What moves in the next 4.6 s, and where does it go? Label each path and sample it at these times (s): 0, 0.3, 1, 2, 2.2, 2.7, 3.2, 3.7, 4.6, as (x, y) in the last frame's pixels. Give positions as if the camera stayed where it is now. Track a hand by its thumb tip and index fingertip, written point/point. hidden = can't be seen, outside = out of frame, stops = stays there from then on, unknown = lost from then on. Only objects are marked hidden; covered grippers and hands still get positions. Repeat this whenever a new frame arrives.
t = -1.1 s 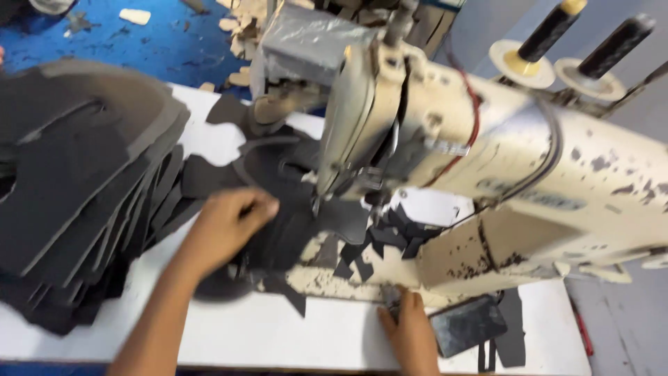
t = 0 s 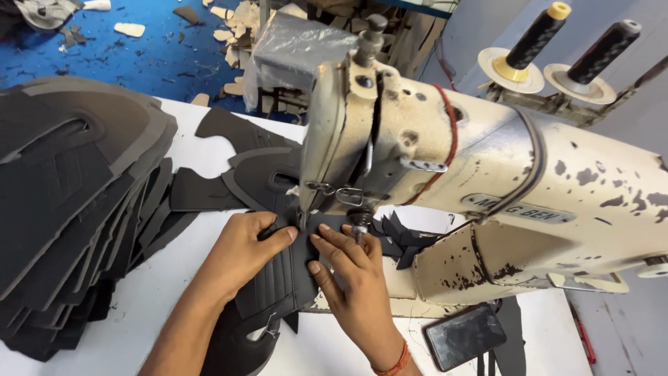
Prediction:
black shoe upper with grey edge: (266, 287) (268, 284) (268, 285) (262, 255) (264, 250) (251, 255) (222, 224) (243, 174) (241, 173)
left hand: (294, 232)/(280, 250) (294, 232)/(268, 250) (293, 224)/(284, 238) (280, 214)/(276, 196) (284, 207)/(274, 190) (288, 206)/(281, 183) (293, 226)/(296, 235) (298, 207)/(302, 215) (295, 204)/(298, 203)
right hand: (312, 265)/(314, 238) (313, 263)/(315, 236) (313, 256)/(315, 230) (306, 256)/(316, 223) (309, 248)/(320, 233) (309, 245)/(325, 221) (312, 254)/(319, 231) (331, 259)/(315, 235) (372, 274)/(353, 246)

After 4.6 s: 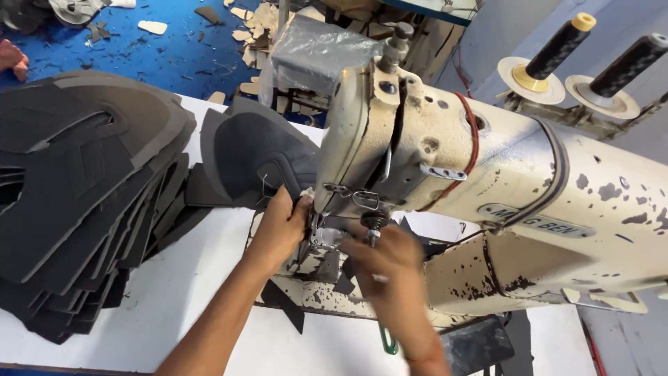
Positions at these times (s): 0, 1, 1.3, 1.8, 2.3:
black shoe upper with grey edge: (261, 162) (235, 197) (235, 197) (253, 166) (258, 215)
small black fabric strip: (284, 304) (284, 304) (284, 310) (282, 314) (304, 313)
left hand: (312, 195)/(314, 195) (278, 263)/(276, 261) (270, 277)/(268, 272) (273, 201)/(274, 190) (277, 290)/(274, 280)
right hand: (385, 266)/(368, 237) (339, 317)/(349, 299) (300, 323)/(308, 310) (302, 327)/(305, 306) (317, 328)/(327, 318)

